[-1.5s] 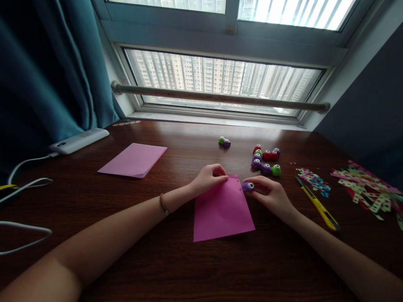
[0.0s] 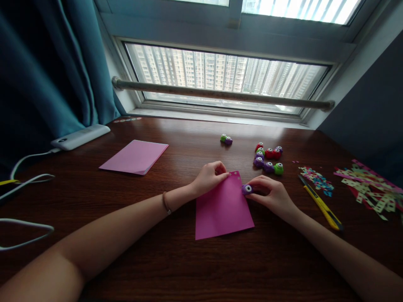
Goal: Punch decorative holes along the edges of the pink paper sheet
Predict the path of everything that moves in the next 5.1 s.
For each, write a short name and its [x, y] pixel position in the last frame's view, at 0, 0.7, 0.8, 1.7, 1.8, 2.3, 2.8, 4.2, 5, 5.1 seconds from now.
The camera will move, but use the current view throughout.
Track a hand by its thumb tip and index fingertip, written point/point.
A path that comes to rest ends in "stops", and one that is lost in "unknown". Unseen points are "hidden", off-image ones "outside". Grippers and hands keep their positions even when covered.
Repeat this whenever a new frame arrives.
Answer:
purple craft punch: [247, 190] [243, 195] [243, 195] [243, 197] [242, 197] [243, 198] [247, 202] [244, 196] [263, 174] [263, 175]
left hand: [231, 174]/[226, 175] [229, 175]/[226, 176] [229, 175]/[226, 177] [231, 179]/[228, 179] [231, 179]/[228, 179] [235, 181]/[239, 173] [243, 208]/[252, 188] [241, 205]/[246, 181] [244, 215]/[237, 179] [243, 215]/[237, 179]
right hand: [247, 195]/[247, 188] [245, 200]/[242, 191] [245, 200]/[242, 191] [244, 203]/[243, 195] [244, 203]/[243, 195] [244, 204]/[243, 191] [251, 203]/[248, 194] [250, 202]/[243, 190] [261, 178]/[264, 167] [259, 180]/[261, 172]

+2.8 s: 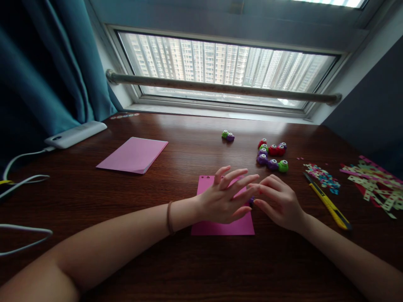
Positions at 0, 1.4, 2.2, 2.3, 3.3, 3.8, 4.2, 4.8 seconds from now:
purple craft punch: [251, 201] [248, 195] [267, 172] stops
tiny pink paper cutout: hidden hidden [246, 196] [246, 196] [246, 198] [284, 158] [330, 148] hidden
left hand: [249, 209]/[258, 188] [246, 205]/[251, 179] [248, 215]/[241, 177] stops
right hand: [256, 202]/[253, 194] [255, 201]/[248, 189] [266, 176]/[269, 164] [264, 178]/[265, 169] [248, 197]/[248, 198] [287, 160]/[288, 160] [337, 148]/[336, 147] [306, 150]/[305, 149]

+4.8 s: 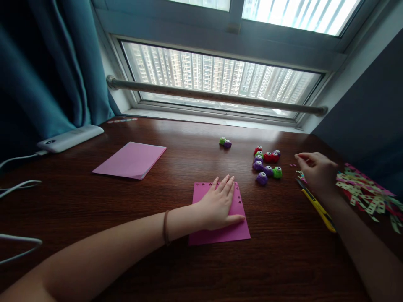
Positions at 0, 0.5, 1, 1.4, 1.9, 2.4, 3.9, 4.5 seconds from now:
purple craft punch: [227, 144] [227, 144] [239, 154] [254, 198] [252, 203] [249, 205] [244, 206] [243, 206]
left hand: [247, 221]/[238, 184] [247, 221]/[237, 183] [247, 232]/[238, 183] [245, 230]/[239, 184] [245, 225]/[239, 184] [246, 227]/[238, 184] [248, 230]/[242, 183] [244, 230]/[238, 183]
right hand: [297, 158]/[297, 156] [232, 146]/[230, 139] [234, 158]/[240, 154] [255, 206]/[252, 194] [252, 210]/[251, 203] [250, 213]/[248, 203] [250, 212]/[243, 201] [250, 212]/[243, 199]

